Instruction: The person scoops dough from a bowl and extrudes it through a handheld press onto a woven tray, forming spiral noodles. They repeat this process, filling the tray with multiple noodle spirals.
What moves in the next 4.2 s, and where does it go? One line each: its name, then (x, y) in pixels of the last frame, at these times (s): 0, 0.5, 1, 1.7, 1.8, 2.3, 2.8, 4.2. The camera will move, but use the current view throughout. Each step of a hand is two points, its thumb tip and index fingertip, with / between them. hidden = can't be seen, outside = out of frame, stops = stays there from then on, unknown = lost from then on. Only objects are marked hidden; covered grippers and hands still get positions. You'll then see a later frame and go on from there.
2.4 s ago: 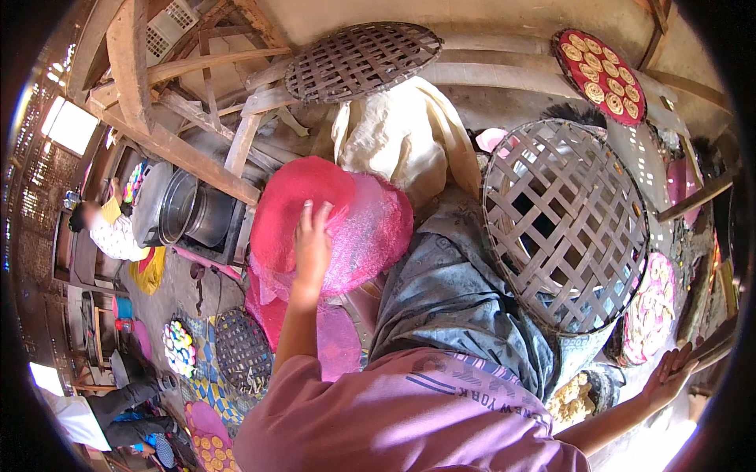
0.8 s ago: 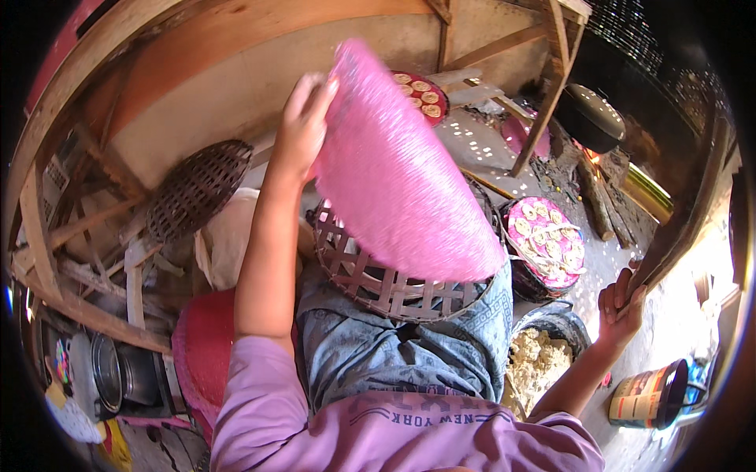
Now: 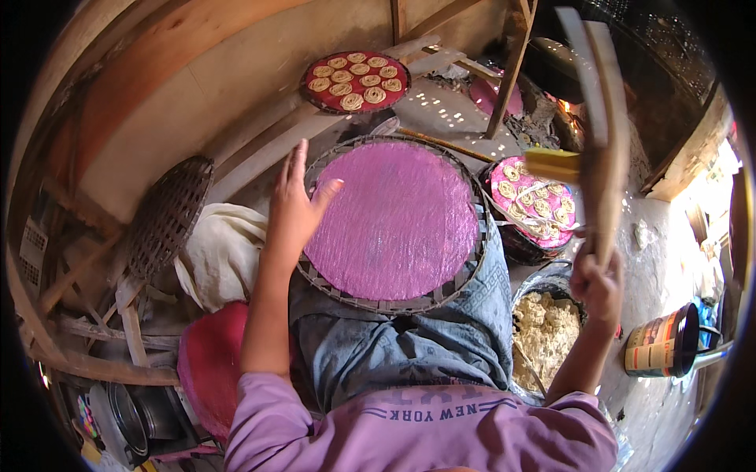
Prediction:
press base with brass cylinder: (581, 163) (441, 316) (391, 198) (356, 104) (314, 69) (352, 94) (314, 76) (374, 114)
wooden press plunger: (610, 147) (407, 281) (497, 196) (470, 150) (420, 149) (391, 176) (345, 155) (347, 185)
flat dough spatula: (529, 366) hidden hidden hidden hidden (518, 362) (500, 353) (477, 111)
left hand: (340, 190)/(311, 147) (449, 288)/(453, 271) (406, 240)/(407, 225) (354, 73)/(366, 81) (334, 51)/(339, 61) (366, 86)/(371, 78) (348, 87)/(344, 82) (394, 123)/(381, 106)
right hand: (582, 259)/(573, 236) (439, 211)/(430, 217) (459, 108)/(463, 62) (527, 212)/(500, 212) (530, 272)/(520, 283) (533, 371)/(535, 370) (500, 362)/(501, 360) (544, 177)/(537, 134)

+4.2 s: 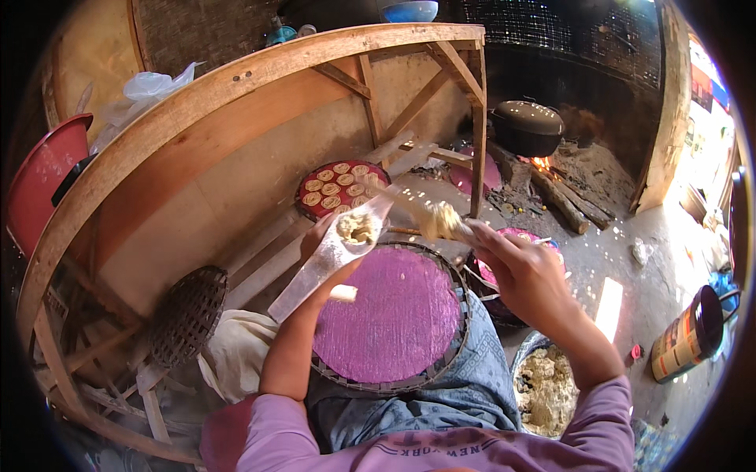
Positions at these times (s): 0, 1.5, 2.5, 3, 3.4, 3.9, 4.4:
press base with brass cylinder: (352, 234) (359, 252) (367, 326) (324, 313) (316, 321) (330, 321) (349, 314)
wooden press plunger: (339, 293) (432, 318) (377, 292) (321, 285) (309, 293) (321, 294) (338, 291)
left hand: (369, 238)/(357, 226) (354, 243)/(363, 244) (390, 353)/(393, 309) (233, 280)/(251, 270) (219, 291)/(233, 285) (228, 289)/(243, 286) (241, 296)/(249, 295)
right hand: (486, 259)/(471, 228) (469, 299)/(428, 328) (421, 290)/(417, 310) (344, 275)/(364, 310) (327, 285)/(352, 317) (343, 286)/(374, 319) (361, 278)/(340, 311)

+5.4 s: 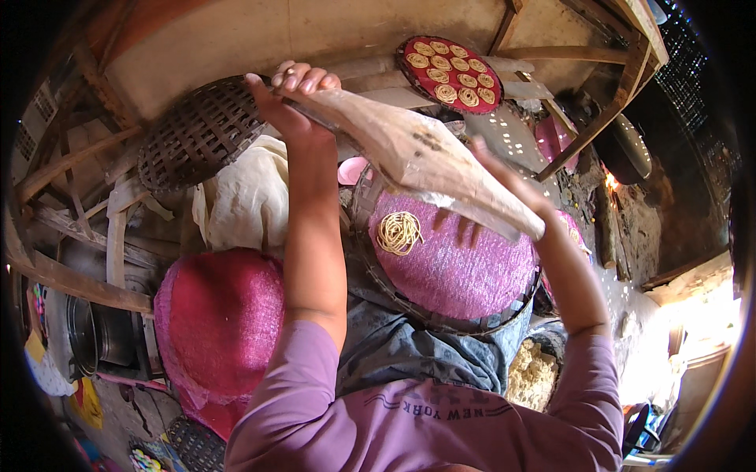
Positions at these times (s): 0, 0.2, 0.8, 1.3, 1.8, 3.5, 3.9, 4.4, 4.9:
press base with brass cylinder: (419, 192) (428, 168) (425, 160) (440, 175) (426, 159) (456, 153) (443, 141) (482, 150) (480, 144)
wooden press plunger: (419, 153) (436, 136) (433, 128) (443, 150) (427, 129) (454, 128) (444, 114) (486, 127) (488, 124)
left hand: (247, 74)/(276, 88) (298, 77)/(337, 80) (301, 80)/(331, 85) (327, 83)/(349, 95) (298, 79)/(319, 87) (351, 79)/(369, 87) (323, 54)/(345, 66) (388, 73)/(415, 82) (385, 57)/(412, 68)
right hand: (478, 153)/(435, 189) (487, 142)/(466, 184) (475, 131)/(475, 178) (499, 138)/(466, 172) (438, 179)/(426, 178) (491, 129)/(454, 147) (452, 142)/(454, 132) (515, 129)/(526, 173) (523, 127)/(528, 171)

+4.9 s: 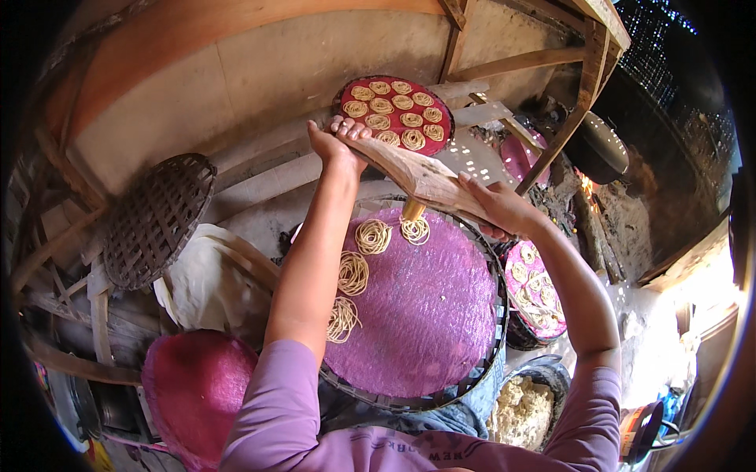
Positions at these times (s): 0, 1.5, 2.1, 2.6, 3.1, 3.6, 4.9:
press base with brass cylinder: (416, 205) (200, 333) hidden hidden hidden hidden hidden
wooden press plunger: (423, 179) (202, 369) (287, 432) (294, 429) (291, 428) (289, 431) hidden
left hand: (306, 121)/(332, 130) (32, 307)/(56, 341) (154, 381)/(209, 417) (185, 374)/(233, 411) (190, 373)/(235, 410) (187, 379)/(236, 415) unknown
right hand: (462, 176)/(476, 224) (447, 237)/(432, 228) (450, 284)/(447, 281) (390, 295)/(384, 295) (379, 302)/(374, 295) (365, 321)/(368, 304) (507, 426)/(519, 427)

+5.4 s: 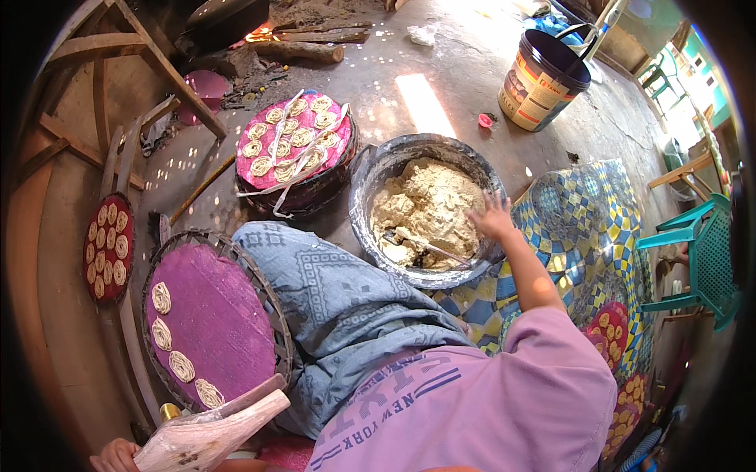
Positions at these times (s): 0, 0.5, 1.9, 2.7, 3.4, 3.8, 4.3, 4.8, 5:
press base with brass cylinder: (201, 413) (195, 412) (379, 245) (377, 228) (260, 187) (236, 206) (237, 215) (318, 172) (329, 177)
wooden press plunger: (207, 439) (200, 438) (461, 214) (437, 156) (325, 241) (316, 246) (324, 247) (195, 195) (209, 200)
flat dough spatula: (431, 247) (431, 247) (431, 247) (431, 247) (437, 250) (441, 248) (428, 257) (427, 232) (435, 199)
right hand: (470, 210)/(483, 195) (517, 159)/(483, 185) (428, 126)/(420, 104) (461, 180)/(443, 182) (448, 251)/(450, 244) (454, 258)/(457, 248) (443, 261)/(444, 261) (459, 240)/(458, 237) (507, 216)/(485, 219)

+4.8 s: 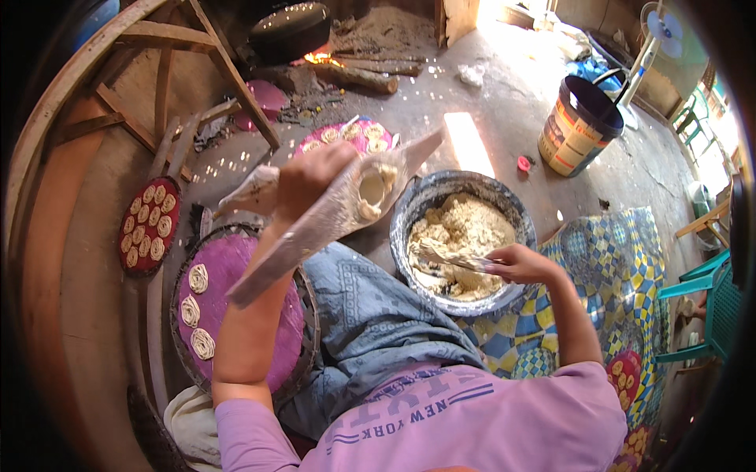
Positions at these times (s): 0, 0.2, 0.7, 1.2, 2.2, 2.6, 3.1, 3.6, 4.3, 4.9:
press base with brass cylinder: (372, 189) (380, 195) (390, 180) (389, 156) (393, 137) (248, 113) (186, 295) (257, 359) (224, 384) (210, 367)
wooden press plunger: (262, 189) (271, 196) (278, 193) (281, 182) (298, 180) (294, 168) (339, 258) (216, 328) (187, 329) (184, 339)
flat dough spatula: (458, 260) (482, 234) (638, 266) hidden (551, 162) (482, 293) hidden hidden hidden hidden
left hand: (355, 177)/(351, 159) (368, 174)/(362, 169) (400, 185)/(389, 162) (384, 140)/(382, 133) (385, 118)/(380, 114) (291, 114)/(275, 103) (211, 278)/(202, 265) (298, 361)/(285, 334) (99, 373)/(97, 310) (140, 383)/(134, 358)
right hand: (486, 269)/(486, 268) (529, 245)/(510, 248) (477, 201)/(463, 183) (535, 183)/(514, 161) (476, 208)/(465, 190) (469, 273)/(476, 274) (359, 213)/(318, 270) (274, 363)/(206, 302) (249, 274)/(303, 351) (200, 324)/(249, 328)

